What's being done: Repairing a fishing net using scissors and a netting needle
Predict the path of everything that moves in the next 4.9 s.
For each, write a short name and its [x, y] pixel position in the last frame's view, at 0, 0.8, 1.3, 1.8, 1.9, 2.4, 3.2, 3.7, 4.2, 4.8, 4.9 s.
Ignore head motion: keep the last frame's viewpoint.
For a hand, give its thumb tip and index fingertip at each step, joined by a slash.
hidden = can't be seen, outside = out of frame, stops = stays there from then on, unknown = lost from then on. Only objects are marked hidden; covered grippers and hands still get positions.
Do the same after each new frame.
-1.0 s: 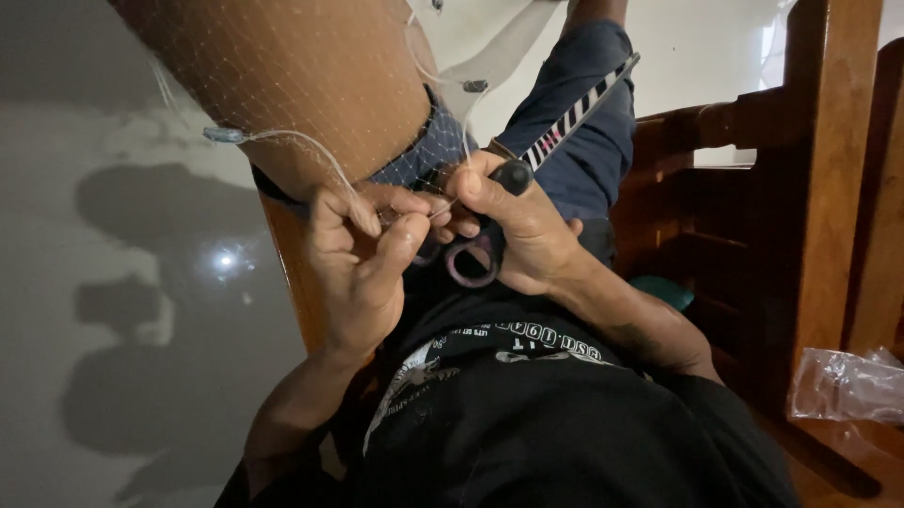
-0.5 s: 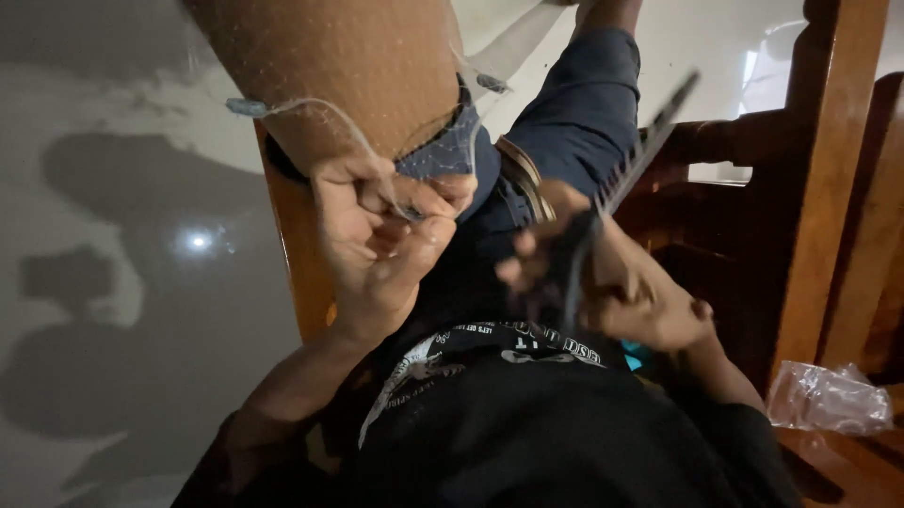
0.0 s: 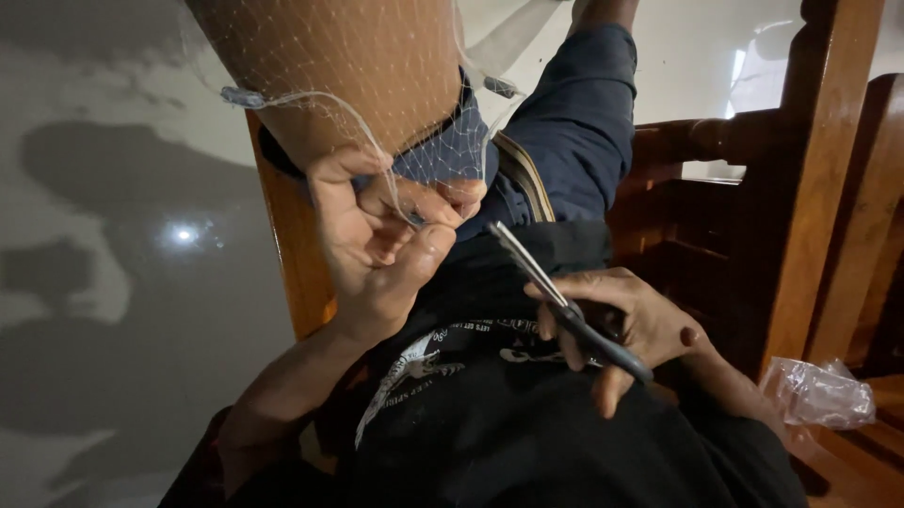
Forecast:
scissors with striped blades: [565, 306] [548, 299] [539, 279] [551, 280] [583, 282] [558, 74] [568, 113] [562, 123] [609, 144] hidden hidden
weighted fishing net: [395, 120] [393, 118] [389, 120] [393, 120] [391, 118] [418, 124] [419, 133] [419, 135] [413, 107] [399, 85] [399, 84]
left hand: [444, 233]/[388, 171] [440, 223]/[373, 167] [437, 224]/[378, 174] [436, 223]/[381, 168] [427, 220]/[402, 187] [437, 225]/[421, 220] [428, 205]/[420, 205] [418, 225]/[433, 207] [395, 225]/[427, 155] [439, 193]/[398, 190] [440, 188]/[398, 186]
right hand: [603, 417]/[532, 289] [558, 403]/[529, 267] [527, 350]/[539, 243] [539, 346]/[548, 246] [558, 359]/[563, 257] [511, 155]/[520, 91] [542, 187]/[530, 116] [512, 182]/[519, 125] [537, 221]/[572, 151] [579, 285]/[595, 258] [584, 281]/[592, 274]

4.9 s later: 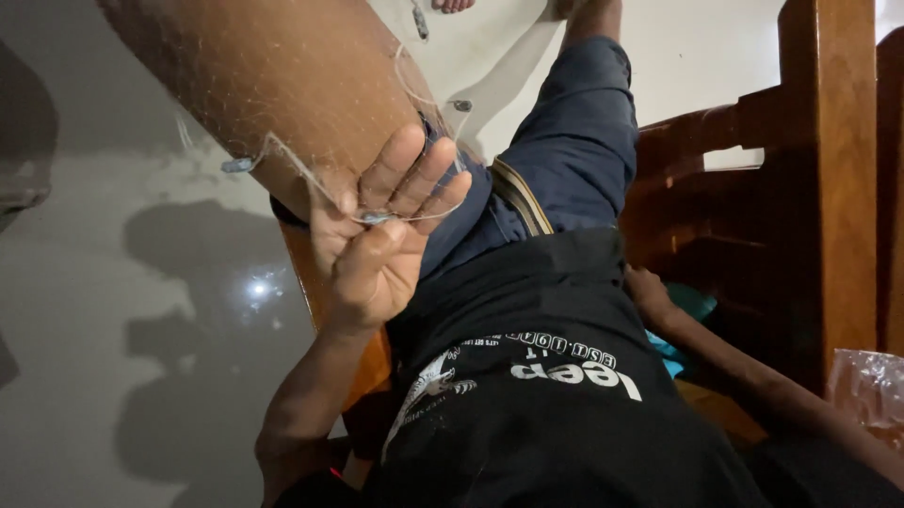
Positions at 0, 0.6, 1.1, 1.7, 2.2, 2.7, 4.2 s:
weighted fishing net: [346, 141] [361, 170] [414, 179] [399, 186] [411, 182] [415, 177] [388, 178]
left hand: [399, 218]/[357, 222] [372, 273]/[378, 226] [399, 238]/[359, 249] [372, 252]/[347, 258] [379, 248]/[354, 252] [378, 255]/[351, 263] [414, 257]/[371, 274]
right hand: [615, 289]/[624, 281] [489, 160]/[403, 178] [549, 160]/[477, 142] [552, 159]/[491, 136] [565, 168]/[503, 142] [559, 183]/[495, 156] [524, 148]/[462, 134]

